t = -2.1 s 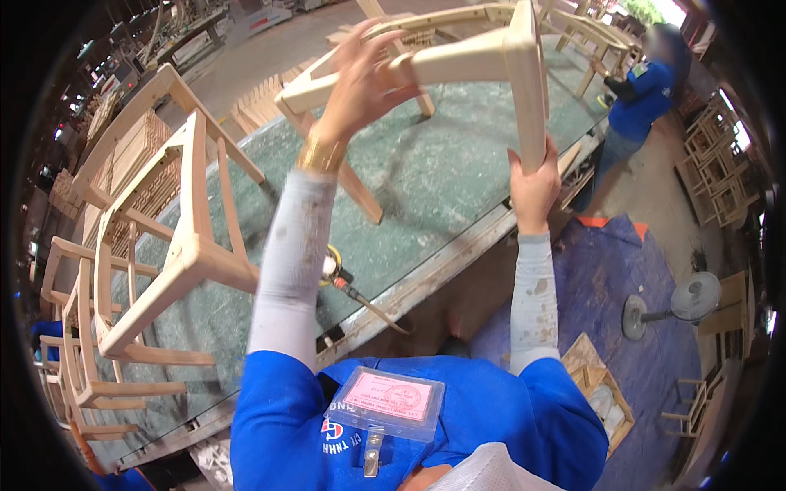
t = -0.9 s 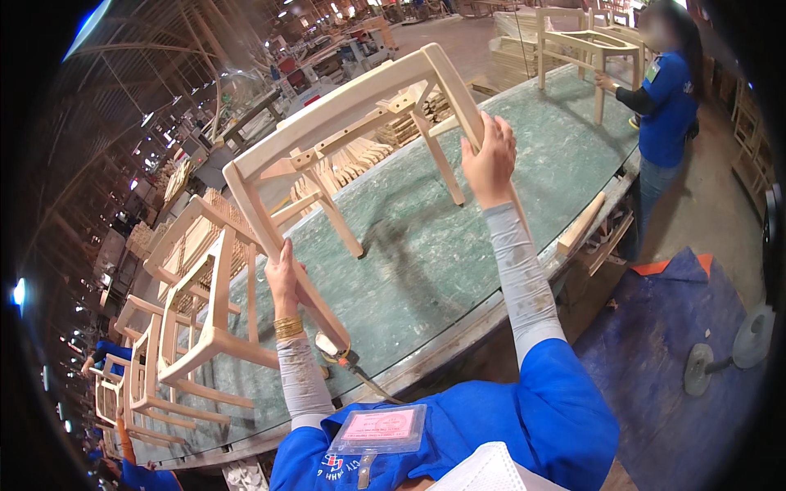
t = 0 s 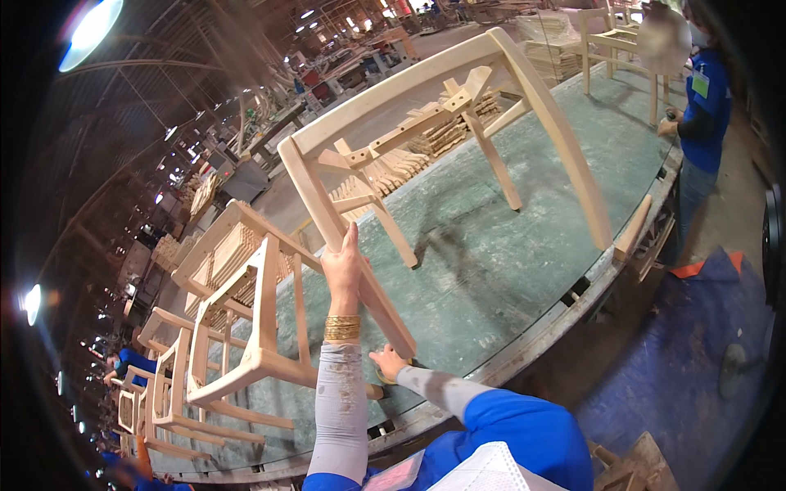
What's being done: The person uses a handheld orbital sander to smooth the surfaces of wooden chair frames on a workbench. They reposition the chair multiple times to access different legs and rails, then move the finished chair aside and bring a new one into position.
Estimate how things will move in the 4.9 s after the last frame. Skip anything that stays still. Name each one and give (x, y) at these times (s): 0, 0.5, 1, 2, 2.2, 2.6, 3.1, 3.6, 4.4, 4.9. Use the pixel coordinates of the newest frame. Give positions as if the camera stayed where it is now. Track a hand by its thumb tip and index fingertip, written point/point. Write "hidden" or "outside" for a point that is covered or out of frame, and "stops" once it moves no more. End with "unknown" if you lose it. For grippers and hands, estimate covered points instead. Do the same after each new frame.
light wooden chair frame: (418, 141) (403, 151) stops
orbital sander with yellow pad: (388, 366) (549, 141) (528, 70) (526, 78) (517, 66) (542, 89) (546, 93) (544, 99) (549, 101) (514, 73)
left hand: (352, 226)/(353, 236) (339, 253)/(341, 261) (346, 282)/(349, 286) (342, 282)/(344, 285) (346, 281)/(347, 283) (346, 284)/(347, 285) (343, 280)/(347, 283) (344, 279)/(349, 283) (338, 270)/(343, 277) (330, 271)/(335, 278)
right hand: (382, 365)/(372, 352) (556, 168)/(559, 110) (536, 79)/(528, 37) (530, 82)/(519, 37) (526, 81)/(512, 35) (549, 102)/(546, 56) (554, 108)/(548, 62) (550, 107)/(542, 61) (547, 91)/(542, 62) (511, 49)/(497, 17)

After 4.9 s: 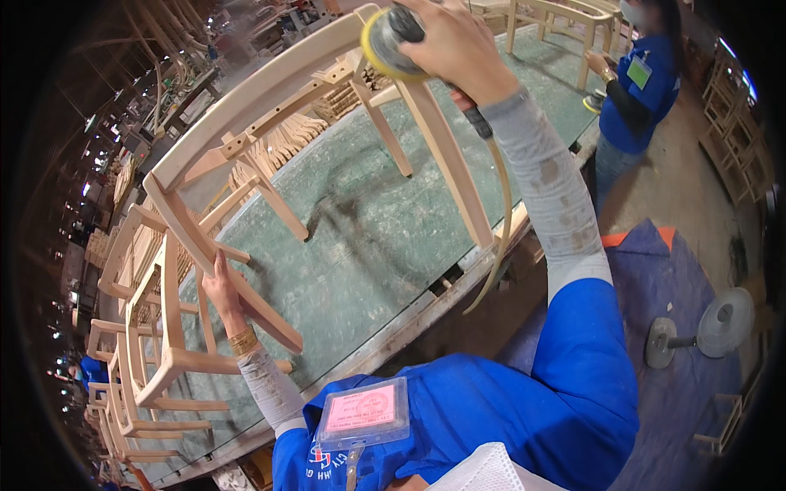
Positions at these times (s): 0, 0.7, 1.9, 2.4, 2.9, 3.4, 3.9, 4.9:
light wooden chair frame: (295, 123) (297, 121) (280, 131) (249, 139) (252, 155) (248, 152) (244, 155) (233, 168)
orbital sander with yellow pad: (400, 44) (472, 141) (501, 286) (426, 318) (206, 221) (203, 209) (207, 223) (191, 196)
left hand: (216, 251)/(224, 255) (210, 229)/(218, 241) (199, 221)/(227, 225) (223, 229)/(243, 220) (243, 245)/(253, 221) (247, 245)/(260, 222) (247, 247)/(260, 223) (254, 244)/(270, 220)
right hand: (400, 16)/outside (482, 153)/(478, 103) (502, 292)/(515, 253) (426, 323)/(435, 287) (218, 227)/(187, 191) (217, 218)/(188, 180) (219, 229)/(188, 191) (205, 201)/(169, 165)

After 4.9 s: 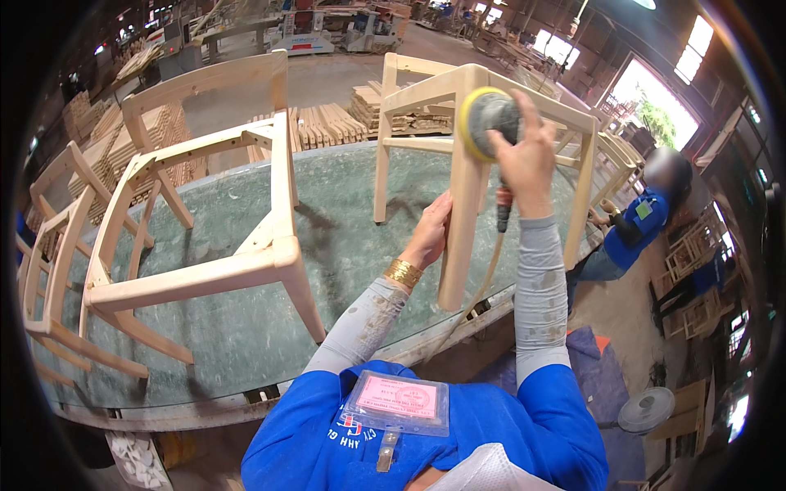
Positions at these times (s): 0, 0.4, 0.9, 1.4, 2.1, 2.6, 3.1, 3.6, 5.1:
light wooden chair frame: (481, 129) (469, 134) (463, 136) (462, 120) (460, 122) (461, 116) (461, 132) (471, 116) (479, 123)
orbital sander with yellow pad: (493, 124) (547, 180) (479, 331) (428, 319) (472, 208) (472, 235) (430, 332) (379, 308) (492, 174)
left hand: (451, 194)/(464, 185) (457, 198)/(472, 190) (451, 163)/(469, 160) (446, 151)/(462, 152) (453, 159)/(467, 161) (451, 154)/(465, 154) (447, 148)/(460, 147) (444, 141)/(456, 141) (451, 172)/(465, 171)
right hand: (498, 139)/(521, 96) (546, 191)/(578, 155) (477, 335)/(492, 303) (442, 337)/(445, 294) (476, 219)/(496, 177) (478, 253)/(485, 210) (436, 341)/(439, 309) (383, 323)/(384, 290) (496, 191)/(517, 153)

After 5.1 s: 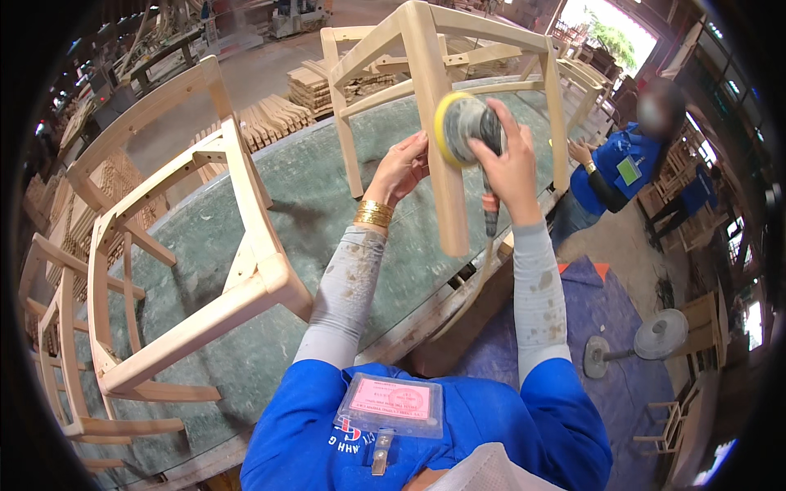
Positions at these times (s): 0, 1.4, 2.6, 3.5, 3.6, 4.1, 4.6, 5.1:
light wooden chair frame: (442, 80) (434, 78) (448, 105) (531, 74) stops
orbital sander with yellow pad: (468, 130) (466, 140) (528, 315) (514, 346) (512, 331) (429, 255) stops
light wooden chair frame: (184, 245) (184, 245) (184, 245) (184, 245) (184, 245) (184, 252) (197, 275) (173, 229)
left hand: (421, 136)/(435, 131) (429, 145)/(442, 136) (480, 120)/(462, 112) (574, 201)/(572, 182) (509, 266)/(507, 255) (321, 295)/(301, 302) (321, 366)/(305, 365) (120, 410)/(134, 398)
right hand: (475, 147)/(490, 104) (474, 146)/(494, 102) (534, 324)/(559, 289) (514, 350)/(524, 325) (514, 340)/(520, 312) (435, 261)/(426, 229) (279, 186)/(265, 204) (261, 191)/(246, 195)

